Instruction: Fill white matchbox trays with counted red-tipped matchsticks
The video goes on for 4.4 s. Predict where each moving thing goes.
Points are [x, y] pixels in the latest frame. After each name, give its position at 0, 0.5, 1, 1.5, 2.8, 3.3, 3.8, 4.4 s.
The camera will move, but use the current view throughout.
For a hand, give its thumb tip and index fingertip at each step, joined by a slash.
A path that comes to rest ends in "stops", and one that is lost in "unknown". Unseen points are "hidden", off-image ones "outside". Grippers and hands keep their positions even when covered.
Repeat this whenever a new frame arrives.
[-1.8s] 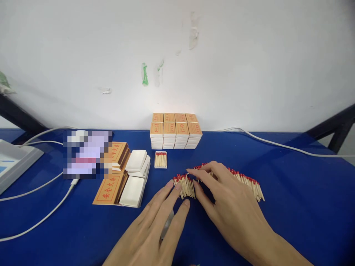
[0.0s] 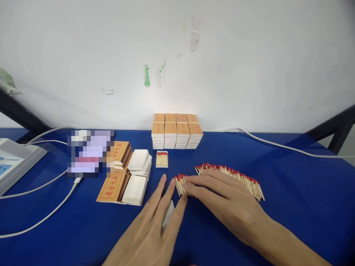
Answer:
left hand: [196, 255]/[186, 195] [196, 254]/[185, 197] [195, 252]/[184, 199] [197, 251]/[183, 202] [195, 255]/[183, 202] [195, 252]/[183, 203] [193, 252]/[183, 203] [178, 233]/[179, 202]
right hand: [199, 190]/[185, 188] [211, 176]/[199, 175] [203, 187]/[200, 193] [203, 178]/[208, 183] [198, 182]/[201, 194] [213, 179]/[208, 181] [213, 178]/[210, 184] [200, 174]/[205, 193]

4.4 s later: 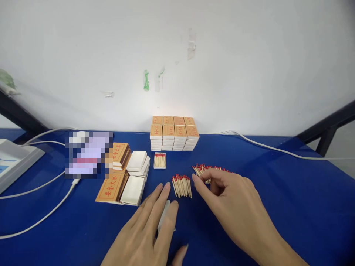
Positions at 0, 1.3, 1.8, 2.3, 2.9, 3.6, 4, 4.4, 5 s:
white matchbox tray: [165, 216] hidden [182, 227] [180, 226] [176, 225] [182, 221] [183, 224] [184, 229] [184, 229]
bunch of red-tipped matchsticks: [182, 186] [181, 185] [181, 186] [188, 182] [178, 222] [180, 219] [182, 223] [183, 228] [182, 228]
right hand: [196, 175]/[201, 193] [181, 187]/[178, 185] [179, 183]/[180, 189] [185, 181]/[183, 187] [181, 221]/[178, 231] [182, 209]/[181, 217] [191, 182]/[184, 183] [189, 197]/[190, 202] [186, 193]/[183, 189]

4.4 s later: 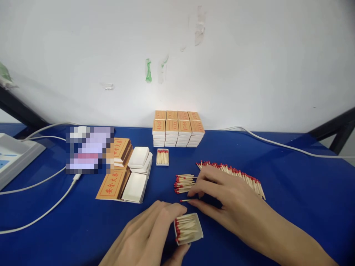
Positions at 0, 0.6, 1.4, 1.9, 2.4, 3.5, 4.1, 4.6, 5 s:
white matchbox tray: [189, 228] [188, 228] [186, 225] [186, 224] [185, 223] [180, 224] [186, 224] stops
bunch of red-tipped matchsticks: [187, 228] [186, 228] [184, 225] [184, 224] [184, 224] [179, 224] [184, 224] stops
small bunch of red-tipped matchsticks: hidden [185, 189] [190, 201] [188, 199] [188, 200] [183, 198] [190, 200] stops
left hand: [170, 234]/[186, 214] [169, 233]/[186, 218] [170, 231]/[181, 211] [169, 230]/[181, 211] [170, 231]/[179, 209] [170, 230]/[180, 213] [170, 233]/[179, 214] [169, 235]/[179, 224] [169, 233]/[179, 223]
right hand: [193, 195]/[194, 200] [190, 191]/[187, 187] [192, 199]/[191, 203] [200, 199]/[189, 203] [199, 203]/[195, 213] [183, 232]/[185, 233] [193, 196]/[193, 198] [196, 199]/[195, 207] [194, 200]/[193, 203]

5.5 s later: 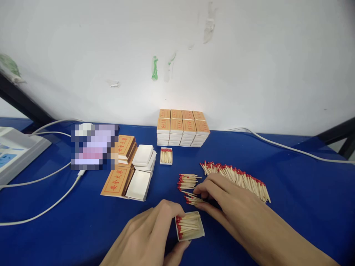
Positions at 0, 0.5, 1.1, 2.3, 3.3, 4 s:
white matchbox tray: [190, 226] [189, 225] [184, 215] stops
bunch of red-tipped matchsticks: [188, 226] [188, 225] [184, 216] hidden hidden hidden
small bunch of red-tipped matchsticks: [194, 199] [192, 201] [190, 201] [183, 211] hidden hidden
left hand: [171, 232]/[183, 222] [171, 230]/[182, 219] [170, 223]/[176, 203] [169, 220]/[177, 197] stops
right hand: [201, 198]/[197, 204] [206, 202]/[200, 206] [209, 203]/[198, 208] [199, 212]/[186, 222] [185, 217]/[178, 218] [191, 216]/[191, 219]

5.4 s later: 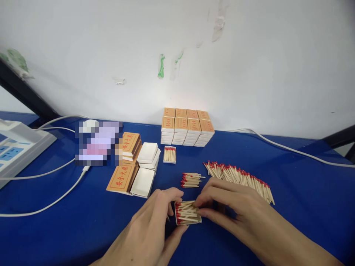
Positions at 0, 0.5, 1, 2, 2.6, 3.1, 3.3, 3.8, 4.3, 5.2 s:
bunch of red-tipped matchsticks: [191, 180] [191, 180] [191, 180] [191, 180] [191, 180] [191, 180] [191, 180] [191, 180] [193, 188] [186, 211]
left hand: [174, 219]/[183, 197] [176, 220]/[189, 210] [177, 218]/[188, 213] [178, 227]/[188, 203] [183, 220]/[195, 200] [178, 215]/[192, 192] [178, 217]/[193, 193] [180, 221]/[196, 198] [181, 218]/[194, 195] [181, 221]/[191, 189]
right hand: [196, 208]/[197, 216] [196, 210]/[198, 220] [194, 207]/[198, 217] [194, 213]/[197, 220] [195, 205]/[201, 217] [204, 182]/[202, 187] [204, 181]/[201, 182] [199, 183]/[193, 174] [199, 184]/[195, 189] [192, 213]/[185, 217]

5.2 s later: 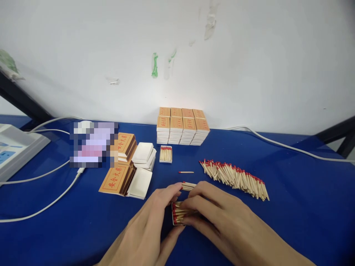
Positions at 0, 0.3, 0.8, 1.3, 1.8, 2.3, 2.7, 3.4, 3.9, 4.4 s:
white matchbox tray: [181, 214] [183, 214] [182, 213] [181, 214] [182, 216] [182, 218] [183, 217] [182, 215] [185, 211] [186, 205]
bunch of red-tipped matchsticks: [182, 211] [182, 212] [182, 213] [181, 213] [180, 216] [179, 220] [180, 219] [181, 217] [184, 211] [185, 205]
left hand: [177, 221]/[185, 189] [177, 220]/[187, 187] [176, 220]/[185, 194] [179, 217]/[185, 196] [170, 220]/[184, 193] [175, 218]/[184, 191] [171, 220]/[183, 192] [175, 218]/[184, 190] [178, 232]/[189, 186] [174, 227]/[184, 184]
right hand: [188, 212]/[181, 217] [189, 212]/[188, 219] [196, 215]/[200, 220] [187, 219]/[194, 223] [172, 221]/[166, 223] [181, 211]/[176, 217] [178, 216]/[176, 219] [182, 210]/[181, 215] [186, 220]/[179, 205] [193, 212]/[183, 198]

